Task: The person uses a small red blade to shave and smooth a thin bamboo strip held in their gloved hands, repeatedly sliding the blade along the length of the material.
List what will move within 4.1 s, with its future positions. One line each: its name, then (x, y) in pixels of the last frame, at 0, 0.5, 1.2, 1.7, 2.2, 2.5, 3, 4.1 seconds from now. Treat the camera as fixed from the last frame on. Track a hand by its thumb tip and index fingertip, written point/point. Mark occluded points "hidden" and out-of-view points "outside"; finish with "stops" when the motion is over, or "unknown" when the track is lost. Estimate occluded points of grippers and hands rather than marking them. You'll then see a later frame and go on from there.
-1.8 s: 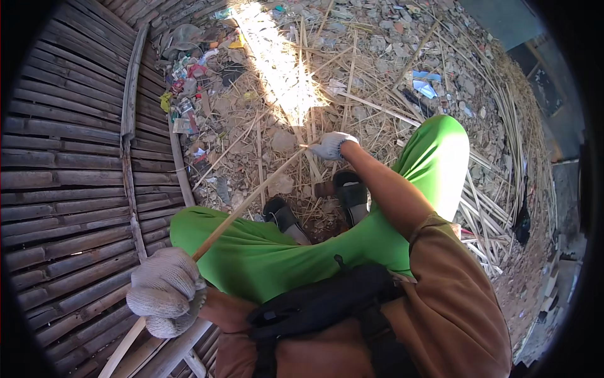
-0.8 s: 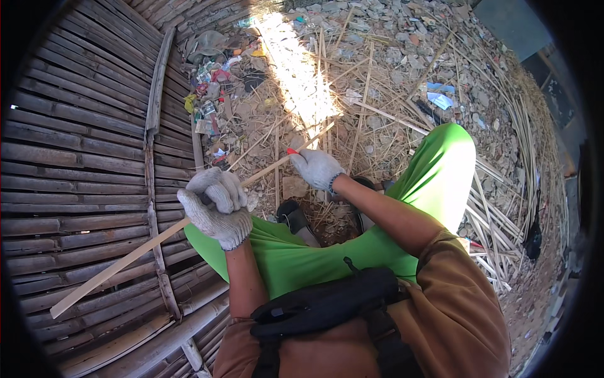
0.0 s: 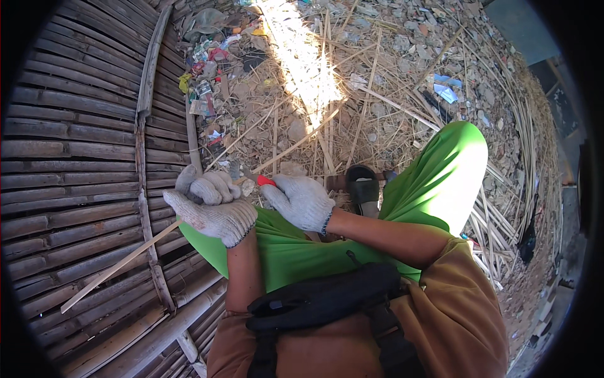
thin bamboo strip: (255, 170) (238, 179) (237, 178) (234, 179) (231, 183) (229, 183) (225, 186) (245, 164)
small red-handled knife: (263, 180) (270, 171) (263, 178) (275, 166) (266, 176) (276, 165) (266, 175) (337, 80)
left hand: (163, 200)/(192, 165) (163, 200)/(188, 162) (161, 197)/(187, 162) (155, 198)/(182, 164) (156, 197)/(180, 166) (151, 198)/(176, 168) (152, 197)/(175, 169) (265, 214)/(262, 184)
right hand: (265, 191)/(278, 192) (271, 179)/(286, 188) (264, 188)/(278, 193) (277, 172)/(288, 182) (268, 184)/(280, 191) (278, 172)/(288, 182) (267, 180)/(280, 188) (319, 85)/(319, 95)

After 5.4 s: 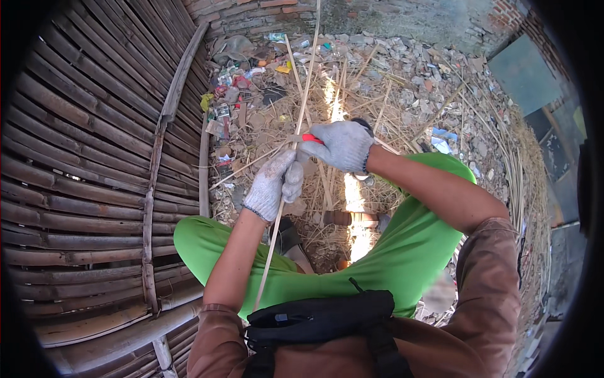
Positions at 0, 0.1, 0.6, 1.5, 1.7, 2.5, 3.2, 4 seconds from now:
thin bamboo strip: (293, 149) (298, 158) (307, 160) (309, 162) (315, 165) (327, 159) (324, 157) (295, 161)
small red-handled knife: (310, 139) (314, 150) (322, 155) (327, 148) (340, 127) (363, 105) (375, 64) (303, 91)
left hand: (291, 157)/(305, 162) (295, 159)/(305, 168) (305, 166)/(313, 176) (305, 174)/(314, 185) (309, 179)/(317, 189) (312, 186)/(320, 198) (305, 187)/(315, 197) (293, 148)/(309, 142)
right hand: (306, 147)/(324, 144) (309, 156)/(328, 154) (316, 165)/(333, 160) (320, 155)/(339, 154) (332, 135)/(350, 138) (357, 109)/(370, 117) (366, 64)/(378, 69) (292, 102)/(312, 116)

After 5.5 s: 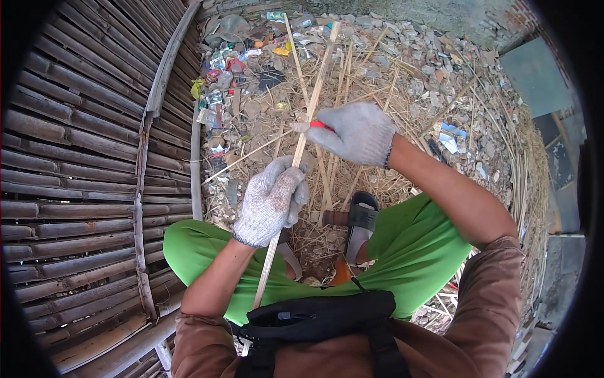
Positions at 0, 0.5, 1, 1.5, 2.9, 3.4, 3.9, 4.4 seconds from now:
thin bamboo strip: (296, 161) (282, 165) (285, 164) (298, 176) (298, 162) (300, 165) (298, 166) (295, 166)
small red-handled knife: (317, 125) (302, 138) (316, 122) (340, 87) (322, 133) (327, 118) (329, 115) (313, 145)
left hand: (296, 171)/(305, 171) (284, 170)/(293, 171) (285, 172)/(294, 173) (296, 190)/(304, 190) (299, 174)/(305, 178) (298, 178)/(304, 183) stops
right hand: (309, 136)/(329, 133) (296, 150)/(317, 142) (308, 132)/(329, 128) (327, 97)/(348, 102) (314, 136)/(339, 136) (314, 132)/(337, 135) (316, 127)/(341, 128) (306, 150)/(331, 147)

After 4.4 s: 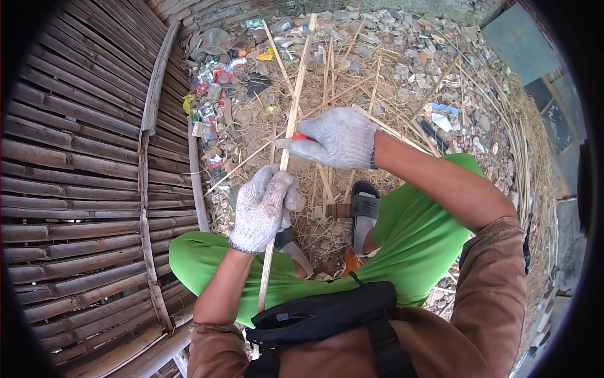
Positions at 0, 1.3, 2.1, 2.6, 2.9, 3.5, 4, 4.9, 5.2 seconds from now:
thin bamboo strip: (284, 161) (278, 174) (282, 170) (281, 167) (280, 167) (289, 178) (293, 170) (285, 175) (283, 179)
small red-handled knife: (299, 138) (294, 139) (300, 133) (305, 121) (305, 116) (366, 50) (324, 86) (306, 115) (302, 129)
left hand: (286, 175)/(293, 178) (283, 160)/(289, 160) (285, 172)/(293, 172) (284, 172)/(290, 171) (283, 171)/(289, 171) (291, 187)/(298, 190) (295, 180)/(302, 182) (284, 166)/(296, 169) (282, 170)/(293, 171)
right hand: (292, 143)/(317, 139) (284, 154)/(305, 146) (291, 145)/(315, 139) (296, 134)/(319, 125) (296, 129)/(319, 121) (358, 52)/(371, 64) (302, 97)/(315, 110) (301, 121)/(322, 116) (297, 139)/(321, 131)

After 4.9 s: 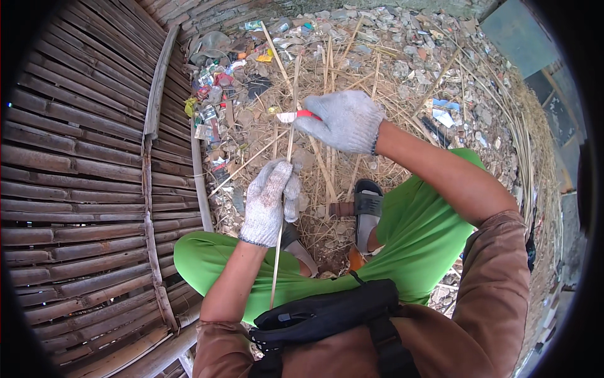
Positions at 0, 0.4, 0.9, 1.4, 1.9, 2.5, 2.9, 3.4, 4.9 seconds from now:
small red-handled knife: (305, 114) (302, 129) (305, 130) (319, 98) (314, 107) (313, 120) (309, 125) (313, 123) (312, 114)
left hand: (285, 165)/(296, 168) (282, 169)/(294, 170) (285, 170)/(289, 169) (295, 175)/(298, 179) (291, 180)/(294, 181) (293, 182)/(294, 187) (291, 183)/(291, 181) (294, 184)/(295, 183) (289, 185)/(291, 185)
right hand: (300, 120)/(322, 115) (297, 138)/(320, 130) (299, 140)/(321, 131) (313, 105)/(334, 102) (306, 117)/(330, 114) (306, 131)/(328, 126) (300, 137)/(325, 135) (306, 135)/(329, 133) (309, 124)/(328, 120)

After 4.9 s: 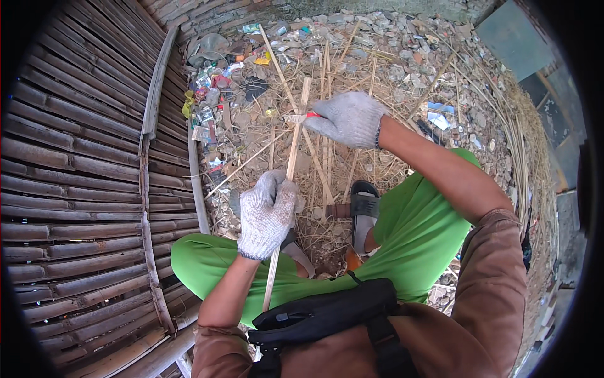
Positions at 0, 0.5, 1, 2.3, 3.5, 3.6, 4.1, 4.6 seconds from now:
small red-handled knife: (311, 114) (333, 75) (321, 86) (312, 100) (309, 111) (314, 98) (322, 94) (329, 84)
left hand: (289, 183)/(290, 184) (295, 182)/(298, 182) (296, 173)/(302, 173) (296, 180)/(301, 179) (293, 186)/(297, 192) (295, 186)/(299, 193) (298, 189)/(302, 191) (298, 193)/(301, 195)
right hand: (309, 124)/(327, 120) (323, 83)/(336, 91) (299, 89)/(309, 105) (303, 113)/(322, 109) (303, 118)/(322, 115) (309, 107)/(328, 105) (318, 102)/(333, 100) (324, 93)/(337, 92)

